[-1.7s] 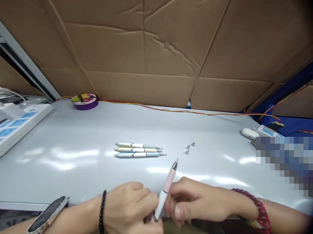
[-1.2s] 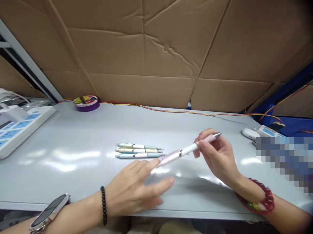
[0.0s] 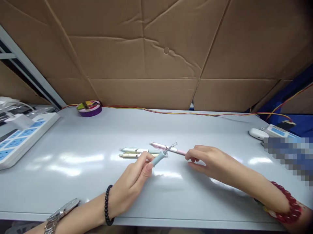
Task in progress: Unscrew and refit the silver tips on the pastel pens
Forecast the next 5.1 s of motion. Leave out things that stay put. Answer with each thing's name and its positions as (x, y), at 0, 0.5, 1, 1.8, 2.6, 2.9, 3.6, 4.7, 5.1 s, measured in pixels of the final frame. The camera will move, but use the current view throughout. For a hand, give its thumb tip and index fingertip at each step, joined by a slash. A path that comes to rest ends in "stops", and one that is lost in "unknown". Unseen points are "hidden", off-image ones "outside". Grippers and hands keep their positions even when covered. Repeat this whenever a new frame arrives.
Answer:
blue and white pen: (156, 161) (161, 171) (160, 167) (162, 176) (165, 181) (165, 184) (166, 181) (182, 203) (178, 201)
silver pen tip: hidden (182, 167) (178, 160) (175, 171) (178, 175) (177, 178) (178, 175) (176, 168) (176, 167)
left hand: (151, 164)/(154, 170) (159, 174)/(165, 176) (159, 170)/(165, 172) (164, 174)/(166, 186) (167, 179)/(165, 191) (167, 182)/(165, 195) (168, 179)/(167, 191) outside (174, 219)/(186, 224)
right hand: (192, 162)/(190, 165) (185, 173)/(183, 171) (180, 166)/(181, 164) (180, 172)/(176, 174) (178, 184)/(177, 176) (178, 184)/(185, 185) (177, 185)/(180, 182) (177, 195)/(179, 204) (173, 190)/(177, 201)

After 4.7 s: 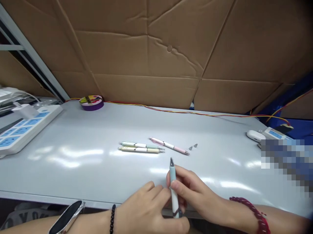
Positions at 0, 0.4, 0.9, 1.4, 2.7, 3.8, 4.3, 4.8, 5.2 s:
blue and white pen: (174, 192) (171, 191) (171, 190) (180, 128) (164, 139) stops
cream and white pen: (141, 150) (141, 150) (141, 150) (141, 150) (158, 166) (162, 168) (163, 167) (162, 167) (157, 169)
silver pen tip: (172, 162) (171, 161) (174, 159) (202, 136) (180, 148) stops
silver pen tip: (191, 148) (191, 148) (191, 148) (191, 148) (176, 159) (175, 166) (174, 165) (173, 166) (176, 157)
left hand: (175, 223)/(183, 224) (166, 208)/(177, 213) (168, 219)/(175, 210) (150, 166)/(153, 151) (155, 168)/(158, 171) (159, 168)/(160, 173) (159, 167)/(159, 173) (158, 167)/(158, 176) (160, 172)/(164, 164)
right hand: (170, 184)/(171, 193) (166, 180)/(170, 191) (169, 180)/(168, 190) (191, 132)/(191, 131) (178, 162)/(174, 160) (171, 171)/(172, 168) (172, 164)/(175, 168) (171, 171)/(176, 172) (172, 172)/(162, 166)

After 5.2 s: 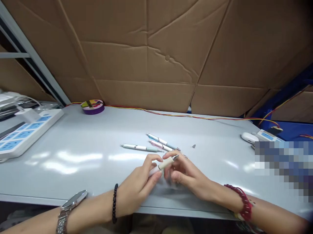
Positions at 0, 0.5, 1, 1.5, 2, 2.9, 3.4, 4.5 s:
cream and white pen: (157, 168) (172, 188) (171, 195) (173, 195) (172, 136) stops
green and white pen: (142, 148) (142, 148) (142, 148) (142, 148) (142, 148) (157, 165) (160, 170) (165, 176)
silver pen tip: (175, 157) (175, 163) (172, 171) (174, 171) (189, 141) (186, 146) stops
silver pen tip: (194, 146) (194, 146) (194, 146) (194, 146) (190, 149) (182, 157) (172, 167) (176, 174)
left hand: (160, 171)/(164, 164) (175, 232)/(186, 222) (172, 220)/(166, 222) (169, 219)/(173, 216) (147, 156)/(152, 147) (158, 167)/(157, 172) (160, 173)/(156, 177) (164, 177)/(153, 190)
right hand: (171, 171)/(162, 166) (170, 172)/(173, 187) (166, 185)/(170, 194) (171, 177)/(174, 181) (182, 141)/(181, 141) (186, 159)/(181, 157) (178, 168)/(173, 169) (178, 178)/(172, 173)

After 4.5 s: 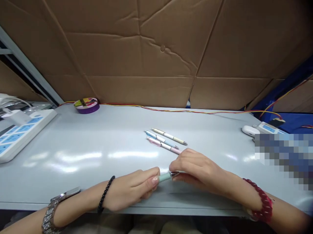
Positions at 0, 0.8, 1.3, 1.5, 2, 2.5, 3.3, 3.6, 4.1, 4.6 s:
pink and white pen: (165, 146) (165, 146) (165, 146) (165, 146) (165, 146) (165, 146) (165, 146) (165, 146) (165, 146) (170, 142)
green and white pen: (162, 177) (161, 180) (162, 180) (162, 178) (157, 178) (169, 200) (169, 195) (169, 198) (160, 155) (167, 145)
silver pen tip: (185, 154) (185, 154) (185, 154) (185, 154) (185, 154) (185, 154) (185, 154) (185, 154) (183, 147) (181, 141)
silver pen tip: (174, 174) (173, 176) (172, 177) (173, 175) (173, 163) (165, 171) (167, 165) (168, 168) (177, 159) (179, 145)
left hand: (161, 178)/(150, 192) (162, 178)/(150, 193) (164, 182)/(150, 194) (164, 181)/(150, 195) (169, 184)/(163, 178) (176, 224)/(178, 223) (167, 222)/(174, 222) (172, 222)/(174, 223) (138, 159)/(149, 165) (167, 147)/(173, 137)
right hand: (176, 178)/(170, 173) (175, 179)/(179, 182) (173, 183)/(180, 182) (172, 181)/(172, 178) (170, 186)/(161, 171) (166, 193)/(172, 200) (163, 192)/(168, 198) (163, 196)/(163, 195) (172, 162)/(174, 164) (178, 146)/(179, 143)

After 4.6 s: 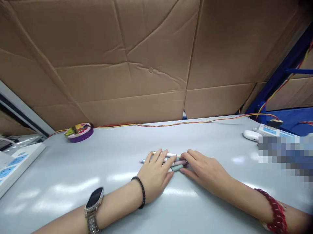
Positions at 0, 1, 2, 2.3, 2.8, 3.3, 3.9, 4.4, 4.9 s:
pink and white pen: (175, 163) (150, 185) (150, 185) (150, 185) (150, 185) (150, 185) (164, 191) (168, 194) (168, 194)
blue and white pen: (165, 159) (155, 164) stops
cream and white pen: (170, 155) (162, 159) stops
green and white pen: (172, 169) (171, 203) (170, 202) (169, 202) (166, 196) (143, 168) (139, 176) stops
silver pen tip: (186, 162) hidden hidden hidden hidden (176, 188) (179, 189) (184, 187) (182, 190)
silver pen tip: (184, 166) (177, 203) (178, 206) (177, 210) (178, 199) (190, 166) (184, 158) hidden hidden
left hand: (172, 170)/(176, 157) (170, 195)/(168, 214) (168, 196)/(167, 211) (168, 195)/(165, 212) (162, 193)/(175, 194) (151, 168)/(153, 170) (162, 188)/(160, 186) (166, 199)/(170, 189) (165, 196)/(165, 192)
right hand: (184, 167)/(184, 163) (181, 208)/(177, 199) (177, 201)/(176, 206) (177, 211)/(172, 200) (180, 194)/(177, 193) (191, 165)/(189, 172) (189, 160)/(184, 155) (200, 165)/(196, 172) unknown

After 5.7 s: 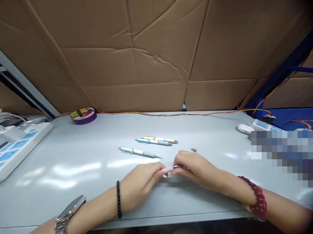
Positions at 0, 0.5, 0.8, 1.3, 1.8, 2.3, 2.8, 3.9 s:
pink and white pen: (164, 171) (162, 168) (162, 165) (162, 167) (149, 158) (136, 157) stops
blue and white pen: (154, 142) (154, 142) (154, 142) (154, 142) (154, 142) (157, 136) (159, 182) (161, 174)
silver pen tip: (175, 167) (173, 165) (174, 161) (176, 164) (181, 161) (186, 158) (191, 156) (191, 156)
silver pen tip: (170, 144) (170, 144) (170, 144) (170, 144) (170, 144) (171, 159) (172, 181) (167, 172)
left hand: (164, 170)/(163, 182) (161, 168)/(163, 172) (159, 166)/(166, 165) (151, 168)/(168, 165) (149, 157)/(158, 155) (152, 158)/(156, 157) (163, 183)/(169, 186) (161, 173)/(163, 182)
right hand: (173, 171)/(178, 172) (172, 170)/(170, 163) (175, 163)/(175, 165) (178, 163)/(179, 166) (180, 153)/(177, 151) (172, 137)/(174, 146) (172, 185)/(177, 184) (165, 174)/(172, 178)

